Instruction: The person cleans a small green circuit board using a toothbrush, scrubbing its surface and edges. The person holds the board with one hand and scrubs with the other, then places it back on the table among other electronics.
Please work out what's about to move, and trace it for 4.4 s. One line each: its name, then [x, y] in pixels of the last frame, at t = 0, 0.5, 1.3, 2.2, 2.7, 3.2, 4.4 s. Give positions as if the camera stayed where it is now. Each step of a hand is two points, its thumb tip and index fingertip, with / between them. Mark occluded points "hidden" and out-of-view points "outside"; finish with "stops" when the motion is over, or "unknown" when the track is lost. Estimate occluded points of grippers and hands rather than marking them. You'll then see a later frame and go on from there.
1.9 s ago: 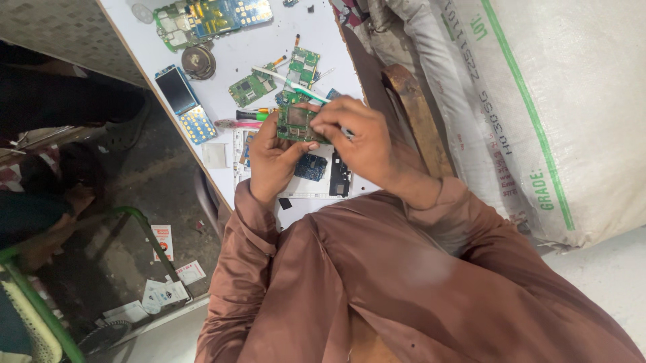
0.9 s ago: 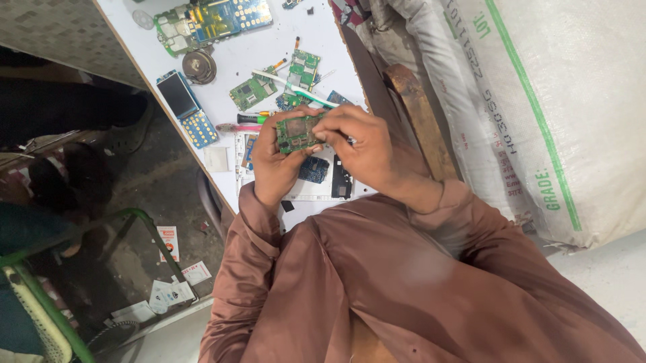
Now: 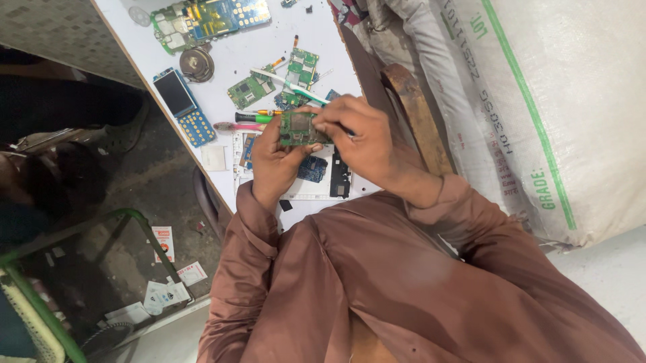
left hand: [317, 146]/[305, 112] [317, 145]/[312, 136] [317, 145]/[313, 136] [317, 145]/[301, 97] [301, 131]/[299, 95] [302, 131]/[300, 97] [302, 131]/[304, 100]

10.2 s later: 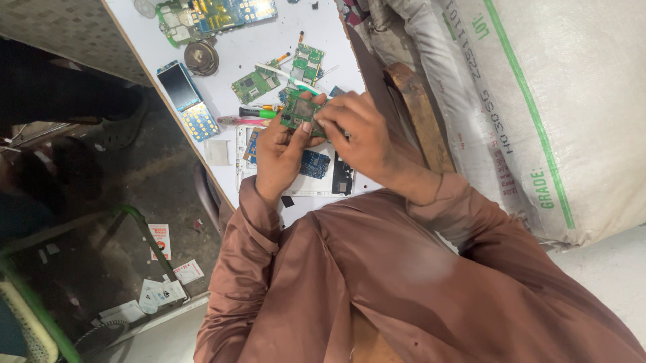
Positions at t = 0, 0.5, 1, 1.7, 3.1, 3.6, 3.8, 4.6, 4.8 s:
green circuit board with metal shields: [303, 114] [308, 114] [306, 114] [303, 113] [309, 118] [331, 127] [339, 116] [329, 110] [332, 108]
left hand: [306, 124]/[306, 94] [308, 124]/[307, 95] [306, 122]/[306, 93] [298, 119]/[302, 92] [296, 118]/[300, 109] [323, 119]/[320, 100] [330, 135]/[330, 102] [324, 127]/[325, 108] [324, 126]/[323, 104]
right hand: [324, 118]/[322, 113] [325, 115]/[321, 110] [324, 121]/[323, 116] [322, 130]/[321, 125] [359, 106]/[358, 100] [352, 140]/[351, 132] [352, 133]/[351, 125] [353, 119]/[352, 111] [351, 119]/[349, 110]

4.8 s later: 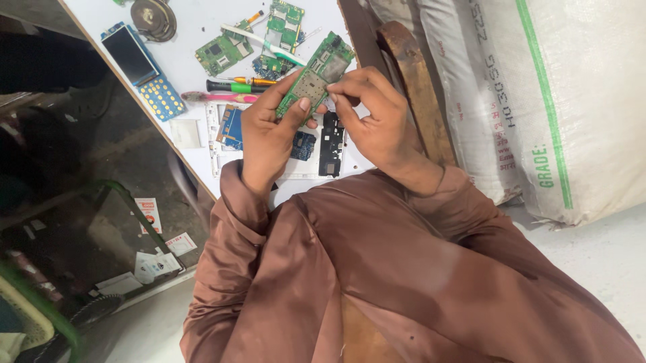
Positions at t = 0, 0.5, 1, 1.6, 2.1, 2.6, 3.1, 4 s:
left hand: [306, 101]/[305, 73] [308, 100]/[310, 73] [302, 97]/[304, 73] [299, 97]/[304, 70] [301, 96]/[305, 67] [303, 98]/[304, 67] [303, 98]/[304, 65] [299, 104]/[298, 61]
right hand: [336, 92]/[334, 83] [332, 101]/[328, 91] [327, 101]/[322, 91] [325, 95]/[321, 85] [325, 93]/[323, 84] [323, 91]/[323, 82] [323, 91]/[322, 82] [331, 82]/[330, 73]

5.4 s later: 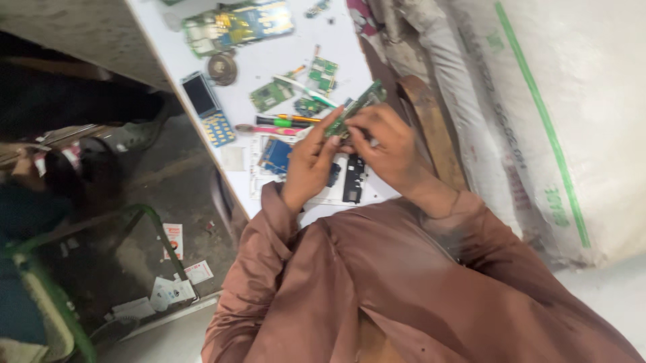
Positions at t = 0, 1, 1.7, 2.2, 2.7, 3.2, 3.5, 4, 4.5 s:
green circuit board with metal shields: [354, 110] [350, 101] [347, 99] [347, 99] [347, 100] [341, 98] [341, 94] stops
left hand: [337, 137]/[339, 109] [336, 130]/[338, 98] [334, 127]/[337, 97] [333, 126]/[336, 96] [328, 123]/[334, 94] [333, 124]/[334, 95] [335, 121]/[333, 103] [330, 115]/[333, 98] [330, 115]/[335, 82]
right hand: [353, 128]/[353, 119] [356, 114]/[356, 107] [356, 112]/[356, 104] [359, 109]/[358, 102] [366, 101]/[367, 95] [350, 114]/[352, 107] stops

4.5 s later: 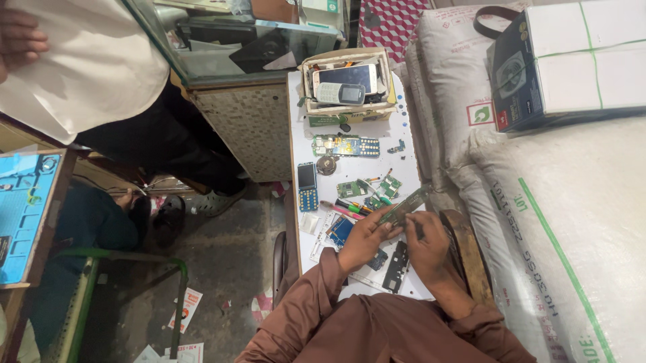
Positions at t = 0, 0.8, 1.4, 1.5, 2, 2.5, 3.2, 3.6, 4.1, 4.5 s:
left hand: [392, 221]/[400, 200] [392, 222]/[400, 201] [384, 225]/[391, 205] [379, 227]/[384, 210] [375, 226]/[380, 208] [386, 233]/[386, 207] stops

